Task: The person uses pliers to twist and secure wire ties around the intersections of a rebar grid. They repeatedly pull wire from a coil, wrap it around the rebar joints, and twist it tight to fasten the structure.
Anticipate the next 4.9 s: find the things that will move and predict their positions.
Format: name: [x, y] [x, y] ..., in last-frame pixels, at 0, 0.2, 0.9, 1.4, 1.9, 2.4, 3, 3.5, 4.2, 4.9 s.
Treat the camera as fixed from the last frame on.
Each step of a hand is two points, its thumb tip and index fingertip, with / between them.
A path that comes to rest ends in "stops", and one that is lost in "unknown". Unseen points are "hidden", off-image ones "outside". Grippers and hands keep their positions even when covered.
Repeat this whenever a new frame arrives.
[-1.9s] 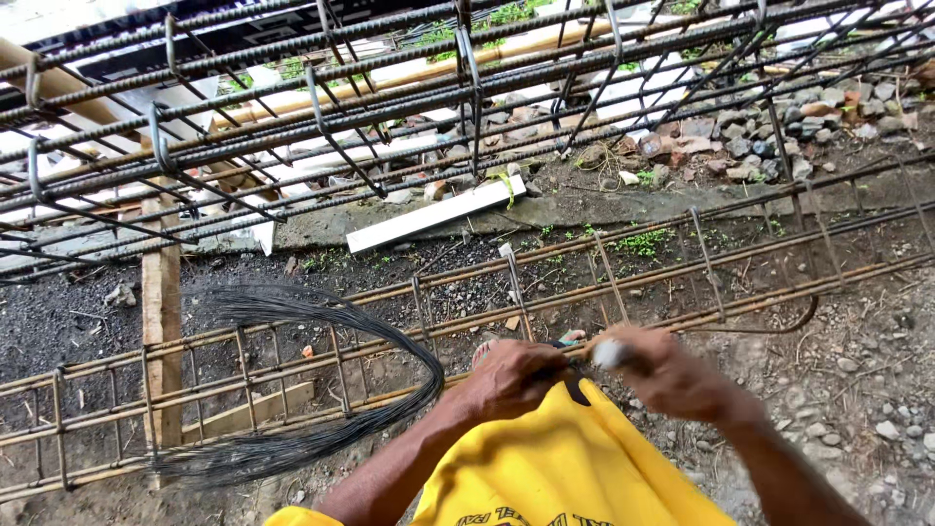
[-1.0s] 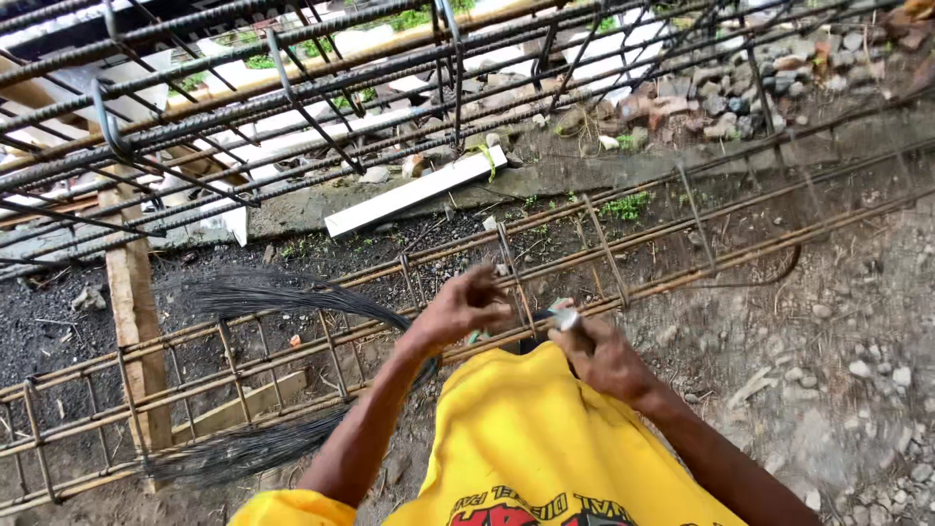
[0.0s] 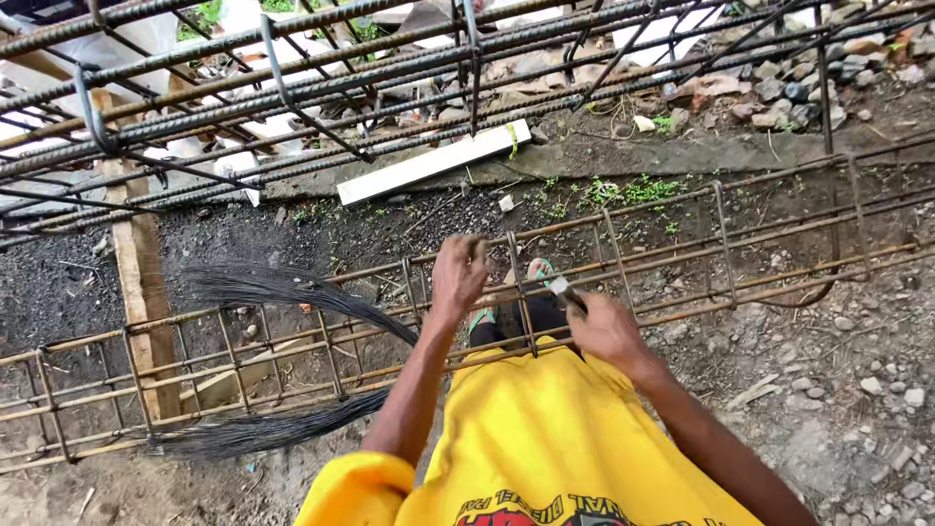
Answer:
red-handled pliers: [576, 304] [586, 299] [562, 290] [546, 285] [555, 268] [556, 269] [553, 263] [549, 256] [543, 248] [552, 249]
short piece of thin tie wire: [476, 251] [500, 229] [510, 214] [512, 206] [511, 234] [506, 235] [506, 240] [504, 239] [499, 225] [505, 231]
left hand: [483, 243]/[487, 248] [504, 226]/[502, 246] [522, 214]/[519, 216] [522, 198]/[520, 205] [509, 232]/[506, 236] [493, 261]/[508, 220] [503, 258]/[501, 252] [497, 253]/[498, 246] [505, 239]/[492, 212] [502, 230]/[504, 232]
right hand: [567, 317]/[576, 330] [559, 283]/[559, 292] [535, 269]/[537, 281] [522, 259]/[520, 262] [527, 248]/[530, 253] [524, 238]/[531, 245] [518, 246]/[524, 249] [518, 244]/[524, 248] [514, 244]/[521, 249] [517, 237]/[522, 234]

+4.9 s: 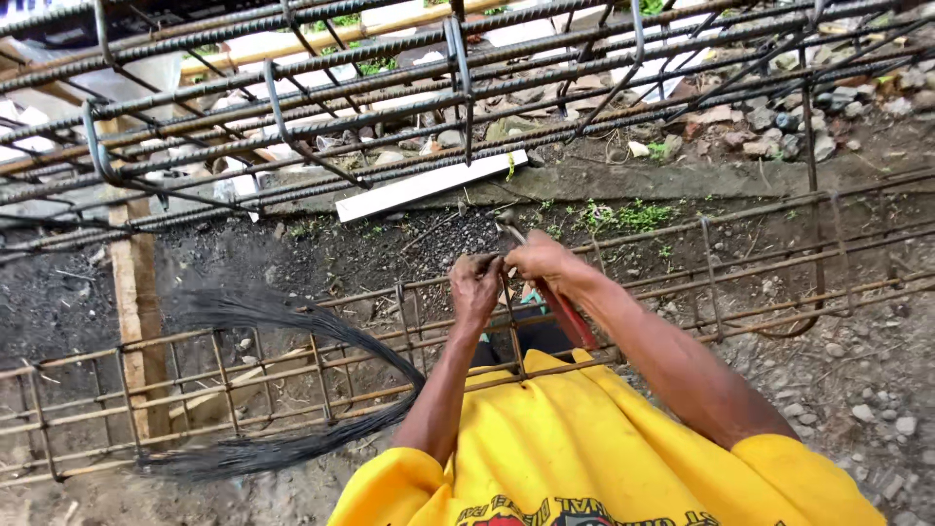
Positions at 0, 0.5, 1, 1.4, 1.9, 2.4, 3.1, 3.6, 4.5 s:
red-handled pliers: [544, 281] [524, 253] [562, 256] [547, 274] [575, 242] [605, 236] [551, 210] [566, 211] [569, 225]
left hand: [495, 260]/[497, 262] [509, 270]/[502, 267] [512, 270]/[503, 267] [508, 269]/[504, 274] [506, 249]/[507, 258] [495, 243]/[497, 250] [494, 250]/[492, 250] [502, 250]/[504, 249] [563, 243]/[553, 231]
right hand: [509, 268]/[515, 264] [504, 269]/[512, 273] [540, 265]/[546, 263] [498, 273]/[515, 277] [527, 247]/[543, 231] [602, 250]/[563, 248] [548, 229]/[542, 231] [554, 235]/[548, 230] [551, 277]/[546, 222]

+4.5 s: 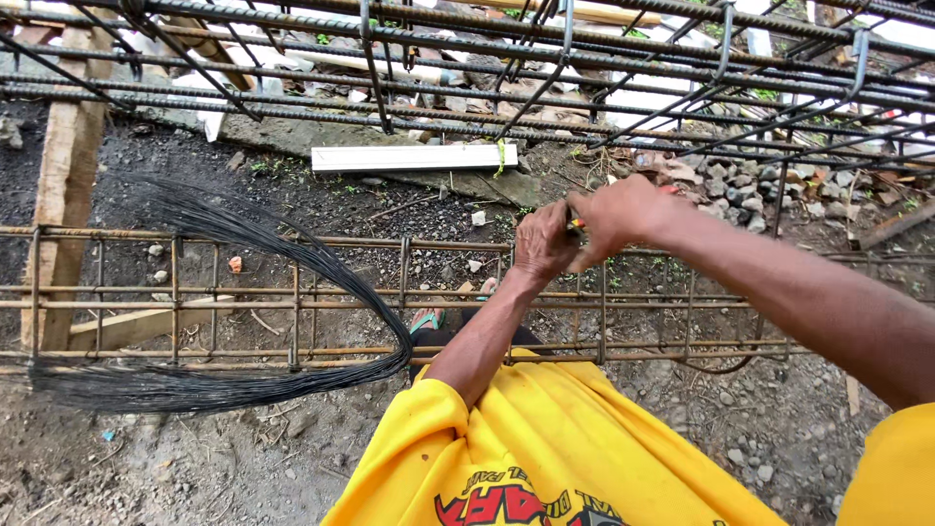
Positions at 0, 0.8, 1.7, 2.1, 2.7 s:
red-handled pliers: [606, 213] [602, 230] [583, 271] [584, 283] [605, 229]
left hand: [576, 236]/[570, 221] [587, 237]/[579, 216] [575, 274]/[577, 261] [592, 281]/[584, 261] [592, 245]/[601, 221]
right hand: [580, 259]/[579, 207] [618, 232]/[617, 211] [615, 304]/[615, 274] [608, 321]/[614, 286] [626, 259]/[615, 229]

